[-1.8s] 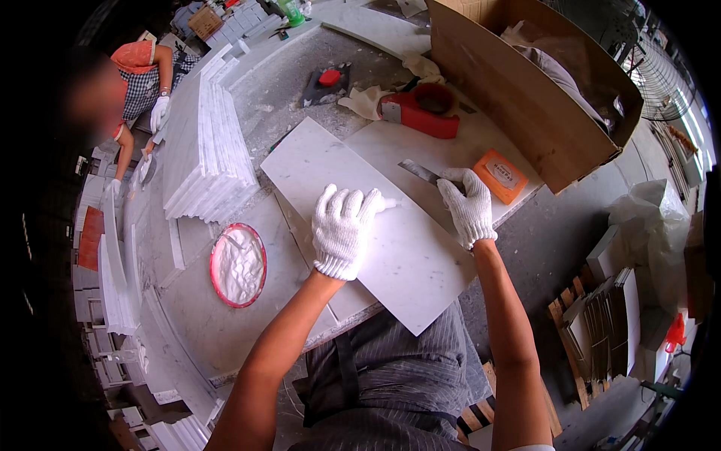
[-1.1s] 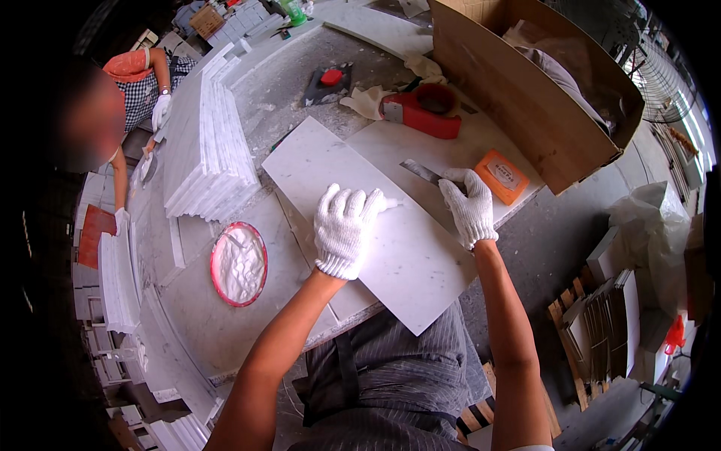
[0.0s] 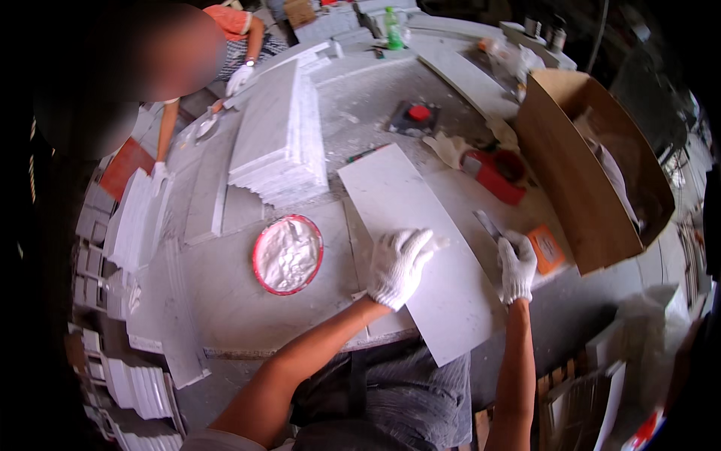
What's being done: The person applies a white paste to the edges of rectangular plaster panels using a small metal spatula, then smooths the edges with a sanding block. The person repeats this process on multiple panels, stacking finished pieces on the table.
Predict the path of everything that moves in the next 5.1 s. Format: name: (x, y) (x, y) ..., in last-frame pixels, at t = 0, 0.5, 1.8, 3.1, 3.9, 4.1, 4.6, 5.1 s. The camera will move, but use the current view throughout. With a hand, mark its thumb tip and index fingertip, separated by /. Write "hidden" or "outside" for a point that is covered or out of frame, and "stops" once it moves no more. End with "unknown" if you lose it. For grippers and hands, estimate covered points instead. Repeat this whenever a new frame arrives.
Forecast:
small metal spatula: (491, 227) (497, 228) (495, 227) (488, 230) (450, 237) (449, 235) (452, 242) (456, 245)
small white squeeze bottle: (435, 244) (313, 310) (304, 308) stops
left hand: (424, 250)/(422, 234) (320, 317)/(308, 304) (434, 306)/(430, 272) (482, 331)/(491, 293) (470, 351)/(476, 331) stops
right hand: (501, 240)/(502, 238) (508, 242)/(509, 236) (507, 242)/(508, 235) (500, 246)/(501, 237) (473, 246)/(467, 235) (473, 245)/(467, 233) (477, 251)/(470, 240) (478, 253)/(472, 245)

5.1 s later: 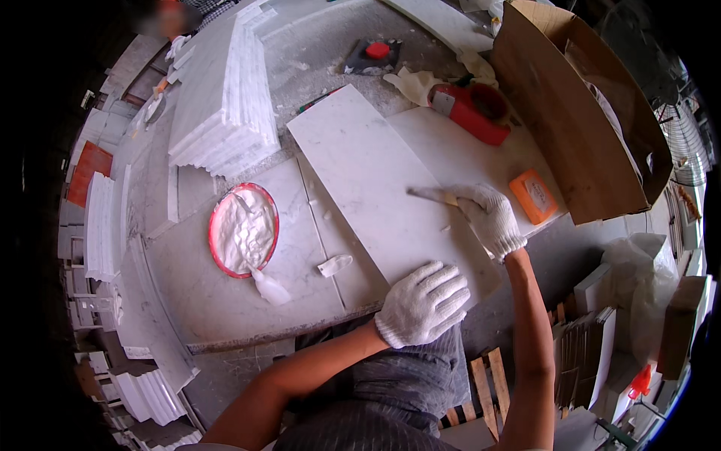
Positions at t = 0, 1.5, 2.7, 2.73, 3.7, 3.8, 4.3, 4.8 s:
small metal spatula: (433, 195) (531, 280) (523, 285) (525, 285) (527, 276) (527, 275) (530, 283) (525, 274)
small paste-covered scraper blade: (335, 265) (335, 265) (344, 261) (345, 258) (345, 264) (347, 262) (438, 187) (453, 210)
left hand: (462, 315)/(465, 292) (472, 288)/(478, 243) (344, 271)/(347, 258) (345, 271)/(348, 258) (344, 276)/(339, 261) (344, 271)/(340, 258) (432, 196)/(431, 192) (441, 203)/(437, 201)
right hand: (460, 203)/(451, 193) (528, 300)/(532, 285) (526, 305)/(529, 288) (526, 307)/(529, 289) (528, 299)/(529, 282) (528, 298)/(529, 282) (531, 305)/(530, 289) (528, 299)/(529, 282)

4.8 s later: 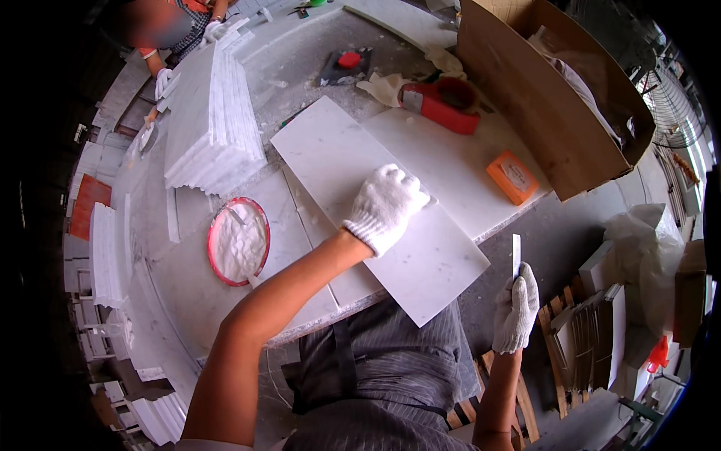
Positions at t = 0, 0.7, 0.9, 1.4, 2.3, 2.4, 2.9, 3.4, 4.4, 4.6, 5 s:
small metal spatula: (516, 256) (552, 277) (542, 259) (548, 244) (463, 233) (439, 213) (434, 197) (455, 222) (445, 217) (320, 224) (255, 241)
small paste-covered scraper blade: (431, 201) (443, 294) (327, 224) (326, 229) (317, 234) stops
left hand: (419, 195)/(416, 194) (432, 298)/(430, 294) (328, 245)/(326, 232) (338, 259)/(330, 249) (357, 282)/(353, 270) (359, 284)/(355, 273) (359, 279)/(354, 268) (361, 274)/(355, 265) (389, 287)/(377, 263) (384, 289)/(382, 276) (388, 292)/(387, 282)
right hand: (521, 280)/(522, 263) (547, 297)/(547, 279) (530, 289)/(528, 271) (531, 263)/(527, 256) (467, 248)/(461, 239) (450, 226)/(447, 215) (451, 210)/(444, 197) (474, 235)/(472, 225) (459, 234)/(457, 224) (353, 228)/(346, 215) (271, 245)/(261, 235)

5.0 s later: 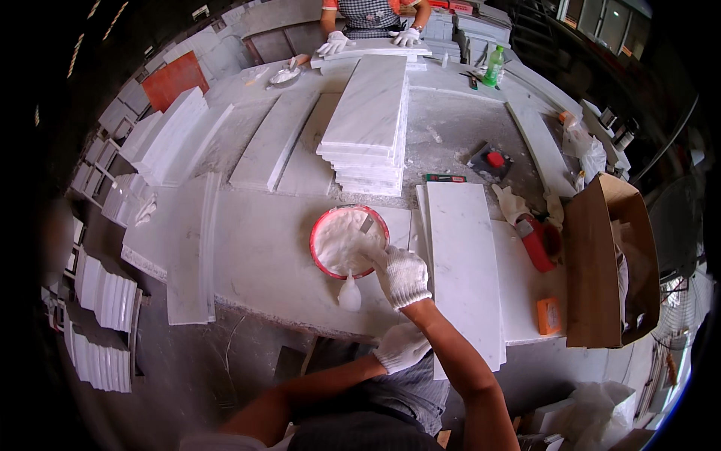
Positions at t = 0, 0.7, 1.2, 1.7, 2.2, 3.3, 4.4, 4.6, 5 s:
white marble panel: (465, 276) (460, 282) (447, 307) (434, 314) (433, 328) (441, 322) (443, 315) (441, 315) (441, 321)
orange sanding block: (549, 316) (549, 316) (549, 316) (549, 316) (549, 316) (520, 266) (496, 246) (501, 255) (514, 267)
left hand: (428, 343)/(431, 336) (434, 336)/(425, 301) (402, 346)/(395, 311) (375, 332)/(380, 306) (373, 338)/(380, 316) (473, 300)/(475, 271) (475, 305)/(478, 276) (475, 306)/(478, 277) (477, 309)/(481, 281)
right hand: (376, 263)/(372, 250) (481, 346)/(492, 333) (448, 377)/(462, 365) (408, 366)/(402, 376) (388, 387)/(382, 394) (527, 274)/(530, 262) (502, 254)/(504, 240) (509, 262)/(510, 247) (521, 274)/(519, 261)

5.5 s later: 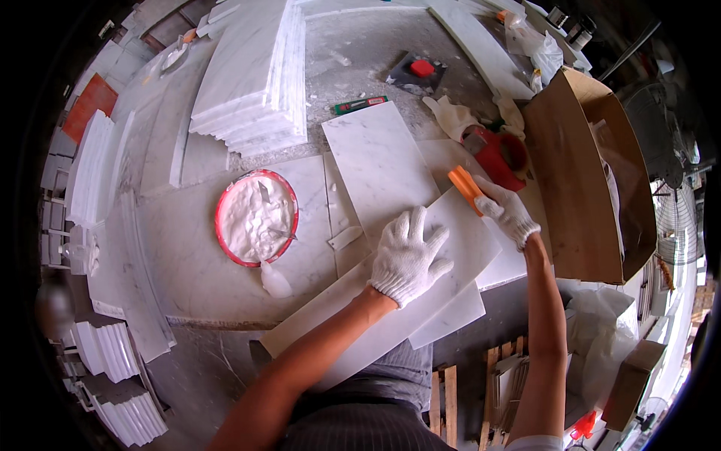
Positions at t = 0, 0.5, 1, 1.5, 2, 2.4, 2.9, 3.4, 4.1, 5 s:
white marble panel: (397, 293) (393, 293) (394, 292) (386, 297) (389, 292) (387, 285) (375, 294) stops
orange sanding block: (467, 189) (477, 202) (493, 223) (530, 237) stops
left hand: (445, 264)/(442, 231) (446, 263)/(440, 230) (446, 260)/(439, 229) (444, 255)/(441, 227) (445, 250)/(440, 223) (336, 333)/(328, 312) (262, 331)/(279, 323) (254, 312)/(285, 317) (283, 323)/(289, 318) (281, 324)/(286, 322)
right hand: (478, 203)/(477, 181) (482, 213)/(483, 190) (499, 235)/(503, 213) (476, 218)/(478, 192) (488, 247)/(500, 226) (491, 245)/(500, 224) (494, 261)/(505, 240) (384, 371)/(382, 345) (357, 352)/(351, 337) (356, 357)/(349, 338)

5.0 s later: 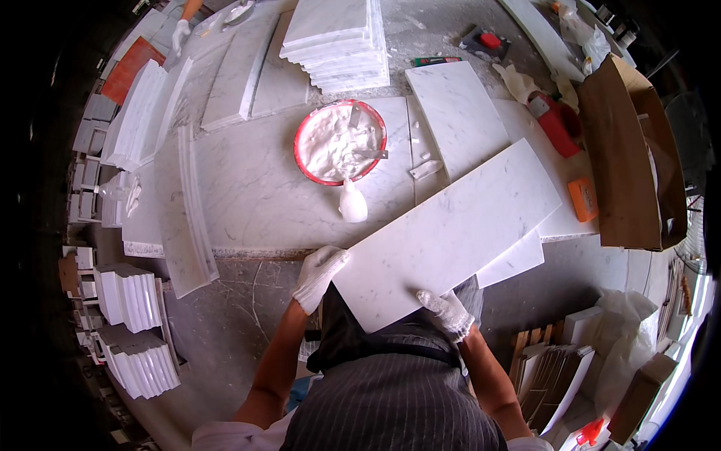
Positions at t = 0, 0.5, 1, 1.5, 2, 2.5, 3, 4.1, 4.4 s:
white marble panel: (448, 233) (448, 234) (449, 235) (451, 235) (452, 235) (452, 236) (464, 231) (246, 236) (237, 244)
left hand: (345, 256)/(348, 256) (344, 254)/(346, 259) (351, 257)/(349, 263) (369, 254)/(359, 257) (370, 255)/(359, 259) (370, 256)/(363, 257) (358, 274)/(352, 266) (266, 329)/(277, 315) (250, 326)/(259, 315)
right hand: (419, 294)/(410, 278) (419, 295)/(410, 278) (423, 299)/(413, 282) (421, 299)/(412, 283) (418, 300)/(411, 282) (420, 296)/(414, 272) (421, 312)/(416, 290) (293, 283)/(287, 274) (274, 280)/(273, 276)

